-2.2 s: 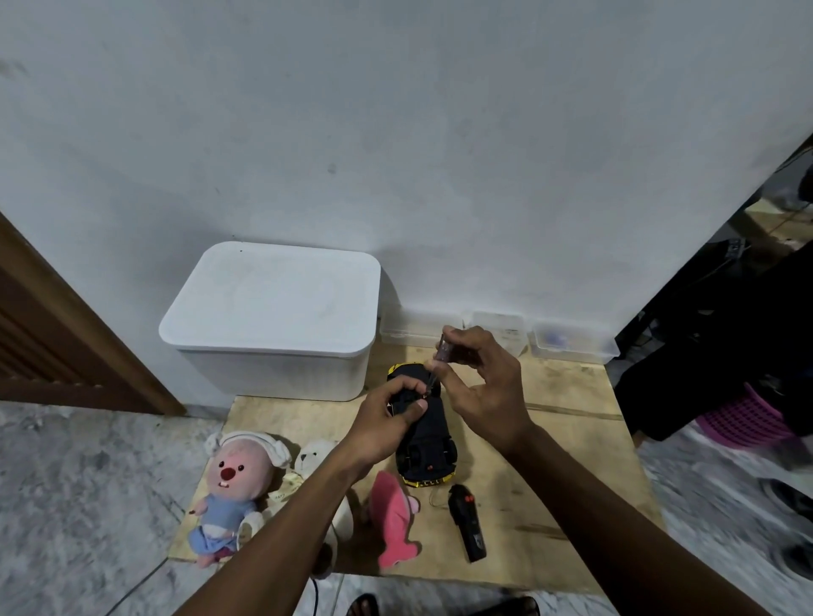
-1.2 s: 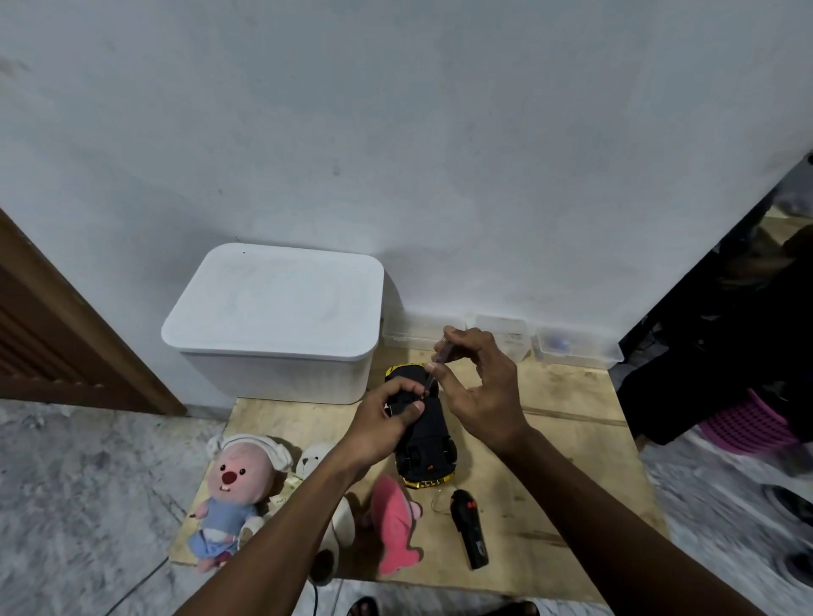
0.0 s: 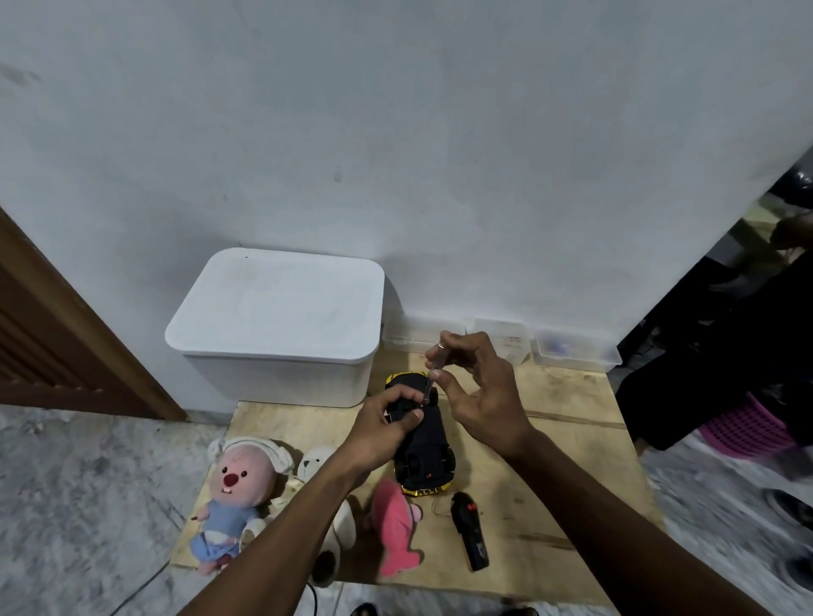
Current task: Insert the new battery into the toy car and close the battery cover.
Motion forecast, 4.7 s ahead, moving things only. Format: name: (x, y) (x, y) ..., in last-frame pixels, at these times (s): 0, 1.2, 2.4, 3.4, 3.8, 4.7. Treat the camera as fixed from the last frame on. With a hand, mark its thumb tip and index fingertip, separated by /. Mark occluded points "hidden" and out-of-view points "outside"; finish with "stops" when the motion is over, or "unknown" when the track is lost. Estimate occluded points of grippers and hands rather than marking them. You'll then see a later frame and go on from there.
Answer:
gold toy car: (420, 437) (423, 438) (423, 439) (431, 411) (429, 409) (422, 435)
clear-handled screwdriver: (436, 365) (438, 360) (447, 368) (469, 343) (476, 350) (504, 375)
left hand: (421, 410)/(426, 404) (423, 412)/(431, 403) (423, 412)/(431, 404) (420, 388)/(429, 379) (421, 381)/(415, 361) (446, 421)/(412, 393)
right hand: (433, 370)/(443, 334) (434, 367)/(446, 327) (436, 370)/(458, 335) (470, 337)/(502, 304) (472, 348)/(495, 317) (497, 368)/(513, 340)

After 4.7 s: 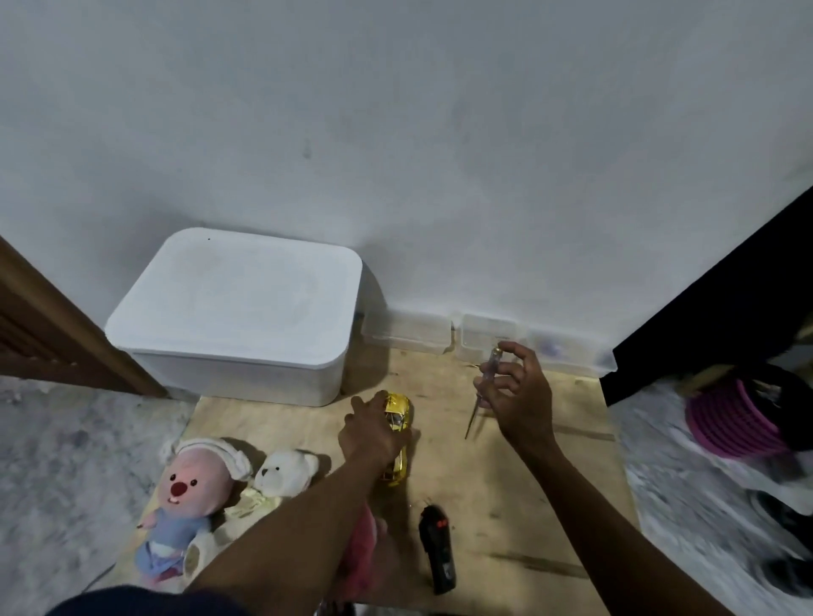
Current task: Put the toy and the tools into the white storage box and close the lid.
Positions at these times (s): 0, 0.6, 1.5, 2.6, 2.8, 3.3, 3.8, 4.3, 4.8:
clear-handled screwdriver: (484, 389) (440, 329) (415, 328) (408, 325) (415, 328) hidden hidden hidden hidden
left hand: (420, 430)/(387, 396) (411, 350)/(407, 320) (393, 329)/(396, 307) (393, 307)/(401, 302) (394, 311)/(398, 301) (386, 325)/(386, 321) (388, 348)/(390, 333) (432, 308)/(431, 303) (164, 284)/(154, 272)
right hand: (477, 380)/(497, 349) (429, 340)/(432, 324) (428, 343)/(422, 321) (418, 326)/(408, 321) (440, 316)/(433, 306) (437, 345)/(425, 325) (436, 347)/(426, 328) (441, 338)/(431, 331) (343, 321)/(353, 304)

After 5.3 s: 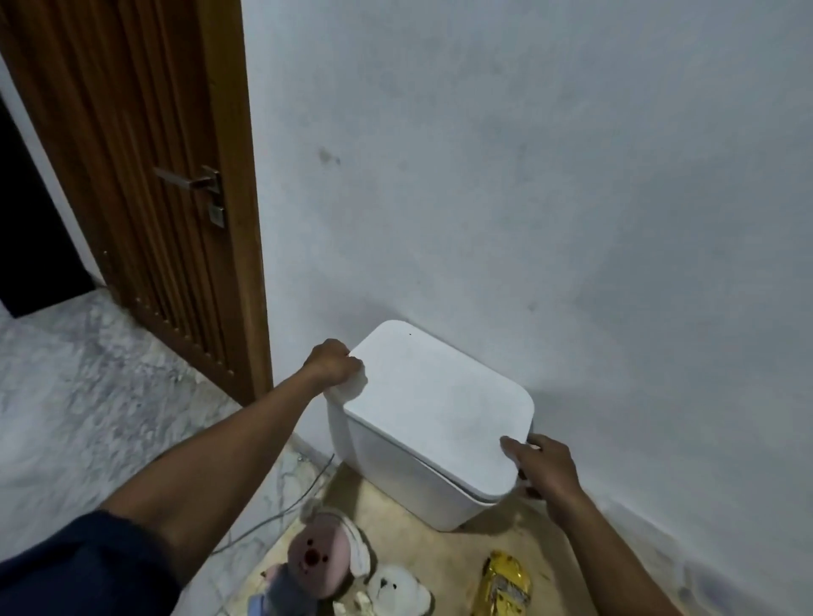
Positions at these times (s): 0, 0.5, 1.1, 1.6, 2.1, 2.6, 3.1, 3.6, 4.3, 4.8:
white storage box lid: (432, 406) (452, 389) outside outside outside outside stops
pink plush doll in blue dress: (309, 572) (309, 572) (309, 572) (309, 572) (309, 572) (309, 572) (312, 568) (353, 436) (396, 434) (396, 434)
white teddy bear: (391, 599) (391, 599) (391, 599) (391, 599) (391, 599) (391, 599) outside (416, 500) (462, 473) (462, 473)
left hand: (358, 362)/(348, 365) (367, 343)/(373, 339) outside/(576, 593) outside outside (369, 564)/(369, 537) (336, 600)/(325, 523) (377, 446)/(330, 389) (424, 399)/(421, 382) (452, 478)/(463, 474)
right hand: (502, 438)/(511, 441) (531, 443)/(545, 424) outside outside outside outside outside/(400, 558) (401, 515)/(466, 419) (460, 448)/(478, 409) (501, 474)/(499, 454)

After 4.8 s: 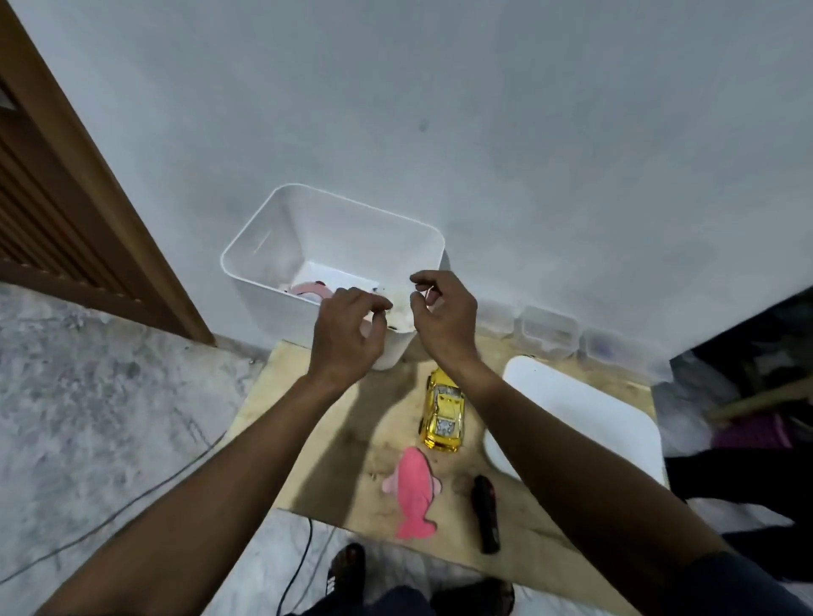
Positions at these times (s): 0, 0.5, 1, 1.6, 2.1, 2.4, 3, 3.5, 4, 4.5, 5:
white storage box lid: (584, 425) (584, 425) (584, 425) (584, 425) (584, 425) (584, 425) (584, 425) (584, 425) (603, 443) (621, 423) (487, 261)
pink plush fish: (413, 492) (419, 488) (384, 427) (339, 225) (335, 274) (347, 288) (351, 304) (351, 304) (351, 304) (351, 304) hidden
black remote control: (485, 513) (488, 502) (445, 454) (393, 248) (366, 292) hidden hidden hidden hidden hidden hidden
left hand: (375, 315)/(384, 309) (436, 517)/(429, 456) (402, 449)/(396, 406) (344, 245)/(347, 205) (340, 278)/(341, 251) (355, 268)/(344, 249) (445, 238)/(451, 234) (521, 395)/(514, 390) (516, 405)/(503, 400) (518, 366)/(513, 368) (367, 202)/(364, 197)
right hand: (419, 299)/(413, 282) (464, 505)/(482, 483) (422, 461)/(437, 428) (379, 243)/(386, 227) (355, 281)/(372, 260) (351, 276)/(375, 259) (464, 252)/(459, 240) (641, 427)/(651, 416) (637, 469)/(661, 463) (678, 447)/(695, 450) (567, 285)/(586, 278)

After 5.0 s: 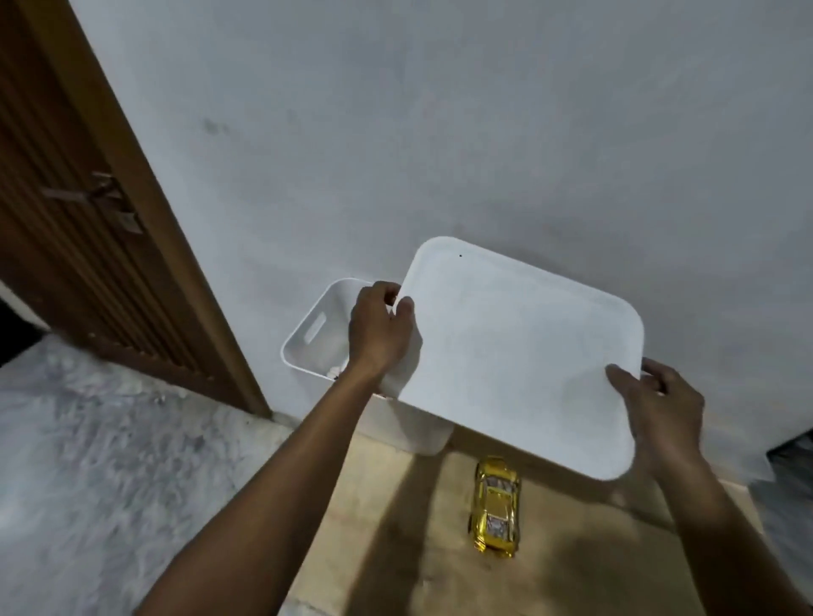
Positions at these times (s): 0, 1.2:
white storage box lid: (514, 356) (388, 343)
left hand: (404, 298)/(401, 292) (311, 307)/(316, 289)
right hand: (609, 370)/(630, 362) (462, 348)/(485, 329)

